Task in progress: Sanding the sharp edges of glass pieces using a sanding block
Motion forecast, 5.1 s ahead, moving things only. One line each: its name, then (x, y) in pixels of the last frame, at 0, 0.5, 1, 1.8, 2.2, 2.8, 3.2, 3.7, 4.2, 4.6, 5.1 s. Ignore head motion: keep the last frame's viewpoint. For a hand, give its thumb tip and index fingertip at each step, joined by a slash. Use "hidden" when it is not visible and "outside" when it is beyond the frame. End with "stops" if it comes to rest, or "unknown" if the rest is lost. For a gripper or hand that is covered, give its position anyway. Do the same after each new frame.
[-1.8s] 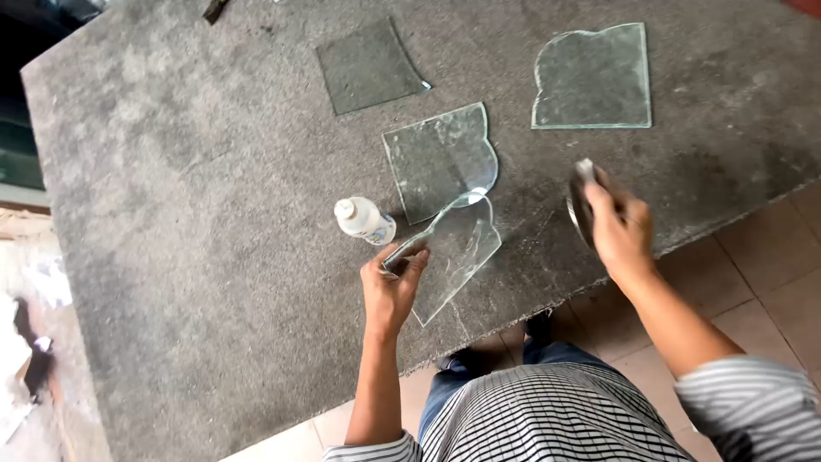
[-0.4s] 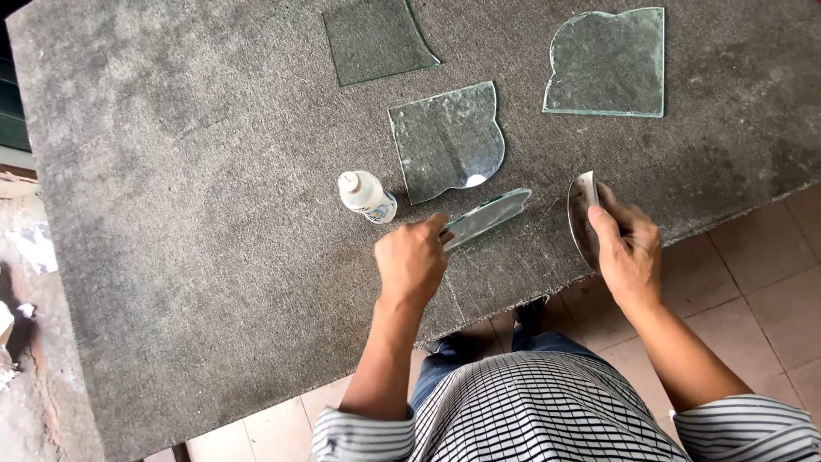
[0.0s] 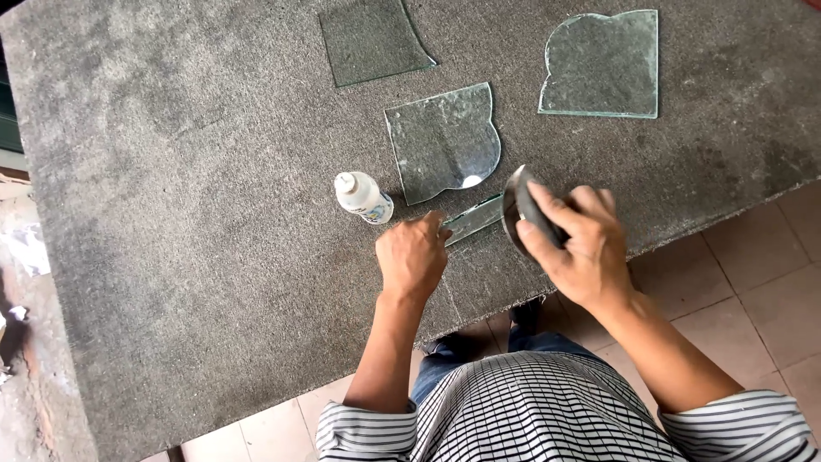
clear glass piece with scalloped edge: (470, 223) (462, 228) (462, 227) (470, 218) (471, 219) (460, 225) (462, 224) (465, 229) (467, 236) (472, 230) (489, 217)
dark round sanding disc: (526, 216) (515, 198) (510, 194) (569, 226) (550, 219) (506, 203) (510, 199) (514, 205) (521, 214) (600, 214) (558, 231)
left hand: (446, 234)/(436, 234) (444, 235)/(439, 238) (430, 234)/(439, 235) (445, 232)/(435, 230) (447, 233)/(436, 232) (444, 232)/(435, 233) (441, 233)/(433, 234) (435, 240)/(445, 243) (440, 246)/(446, 250) (447, 239)/(441, 241) (486, 221)/(475, 221)
right hand: (525, 229)/(534, 190) (495, 217)/(510, 183) (492, 213)/(504, 178) (565, 206)/(575, 193) (542, 210)/(553, 184) (487, 225)/(498, 184) (502, 204)/(515, 179) (501, 207)/(519, 184) (511, 198)/(523, 184) (594, 182)/(593, 194) (551, 220)/(538, 202)

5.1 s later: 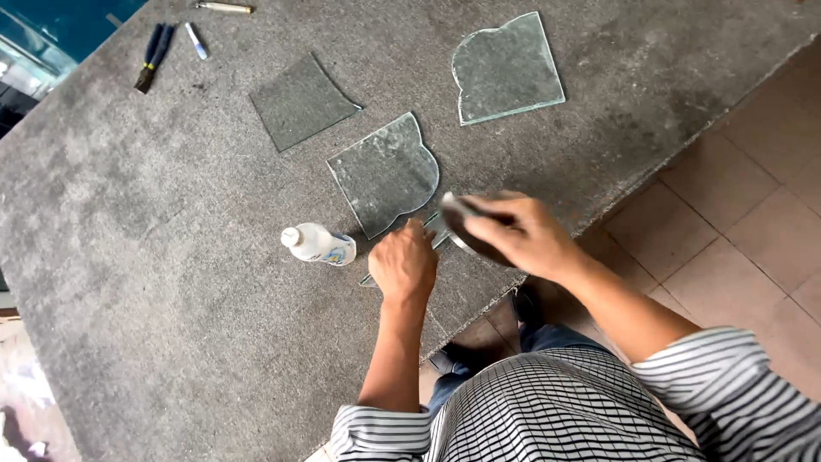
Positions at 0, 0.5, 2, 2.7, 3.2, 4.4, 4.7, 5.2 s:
clear glass piece with scalloped edge: (431, 234) (438, 232) (420, 228) (412, 247) (411, 256) (394, 268) stops
dark round sanding disc: (475, 231) (477, 207) (529, 195) (446, 252) (438, 251) (420, 285) (417, 283) (411, 278)
left hand: (429, 238)/(420, 241) (421, 238)/(423, 247) (398, 251)/(389, 260) (412, 251)/(404, 253) (407, 262)/(402, 265) (399, 270)/(396, 265) (395, 279)/(395, 272) (393, 277)/(391, 271)
right hand: (461, 224)/(454, 211) (459, 194)/(478, 209) (520, 167)/(522, 197) (444, 261)/(435, 223) (440, 271)/(430, 234) (419, 300)/(407, 259) (412, 293)/(405, 258) (398, 277)/(404, 260)

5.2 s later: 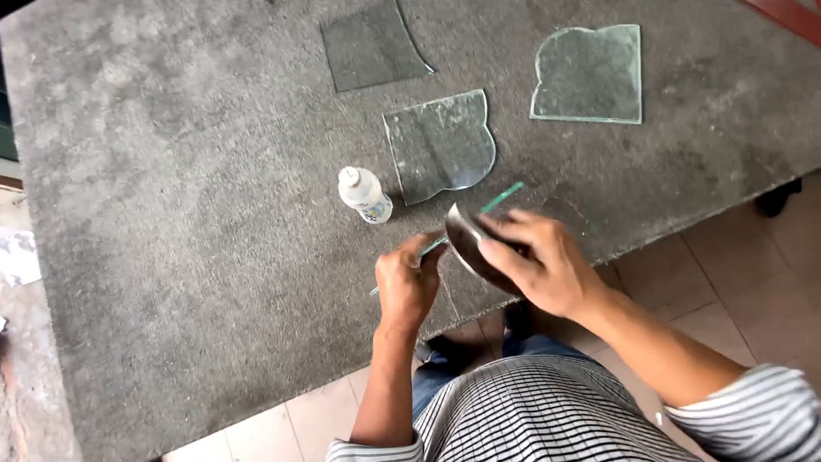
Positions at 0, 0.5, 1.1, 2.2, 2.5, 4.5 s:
clear glass piece with scalloped edge: (444, 240) (453, 234) (455, 233) (458, 223) (425, 238) (439, 216)
dark round sanding disc: (482, 249) (521, 234) (503, 244) (566, 208) (519, 227) (597, 192)
left hand: (445, 245)/(446, 239) (447, 240)/(450, 233) (455, 237)/(460, 228) (436, 234)/(436, 230) (406, 251)/(404, 246) (398, 234)/(398, 219)
right hand: (474, 243)/(476, 229) (504, 220)/(517, 264) (497, 234)/(497, 219) (557, 183)/(554, 193) (515, 224)/(512, 195) (596, 189)/(609, 216)

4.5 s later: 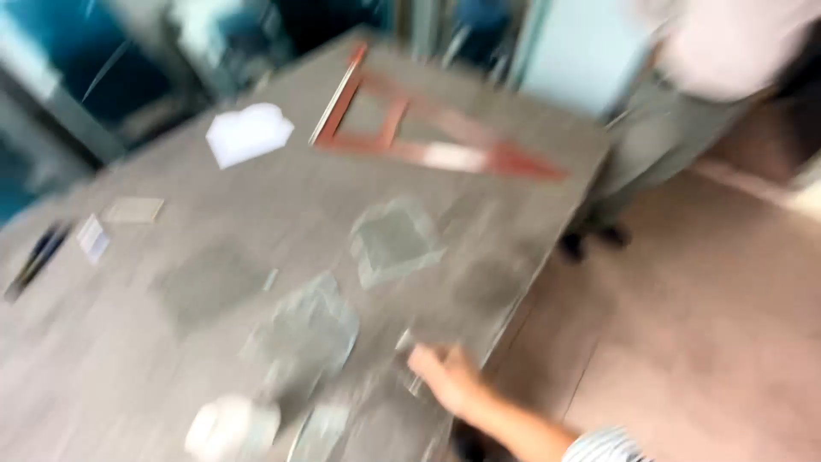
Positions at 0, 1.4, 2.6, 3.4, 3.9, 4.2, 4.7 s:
clear glass piece with scalloped edge: (317, 436) outside outside outside outside outside outside
dark round sanding disc: (413, 362) (336, 418) (316, 426) (400, 406) (443, 391) (416, 417) (381, 434)
right hand: (410, 361)/(432, 375) (318, 421)/(326, 399) (298, 422)/(307, 407) (378, 385)/(381, 394) (435, 370)/(426, 365) (408, 401)/(401, 386) (372, 426)/(367, 400)

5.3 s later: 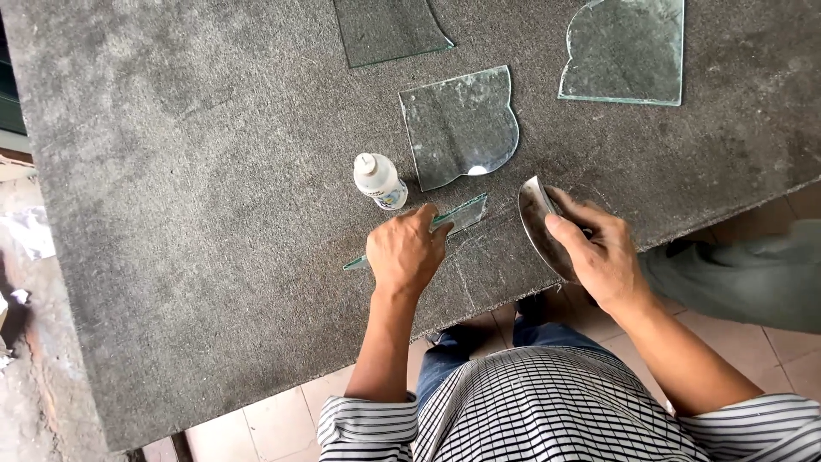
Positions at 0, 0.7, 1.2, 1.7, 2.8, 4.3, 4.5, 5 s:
dark round sanding disc: (546, 230) (496, 213) (504, 218) (501, 212) (493, 207) (508, 193) (530, 199) (548, 199)
right hand: (549, 217)/(549, 187) (489, 212)/(497, 184) (505, 220)/(508, 190) (500, 208)/(508, 179) (487, 205)/(495, 174) (494, 182)/(506, 169) (517, 186)/(521, 174) (552, 181)/(543, 198)

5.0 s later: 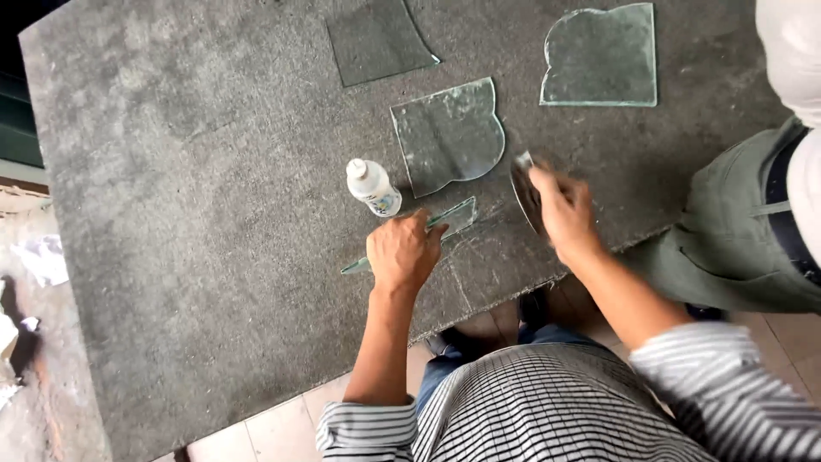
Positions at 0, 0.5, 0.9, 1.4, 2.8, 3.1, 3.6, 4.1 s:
clear glass piece with scalloped edge: (434, 228) (473, 218) (467, 225) (452, 217) (459, 244) (440, 243) (416, 236) (409, 239)
dark round sanding disc: (530, 196) (579, 230) (544, 228) (483, 229) (539, 221) (601, 249) (565, 248) (460, 220)
left hand: (441, 234)/(428, 227) (460, 208)/(457, 205) (459, 221)/(456, 216) (448, 211)/(442, 224) (464, 239)/(461, 243) (413, 259)/(413, 253) (382, 260)/(385, 237) (408, 244)/(403, 241)
right hand: (532, 179)/(525, 196) (586, 211)/(582, 192) (549, 215)/(549, 189) (479, 232)/(478, 212) (526, 205)/(538, 210) (601, 220)/(592, 226) (562, 229)/(564, 229) (457, 214)/(467, 208)

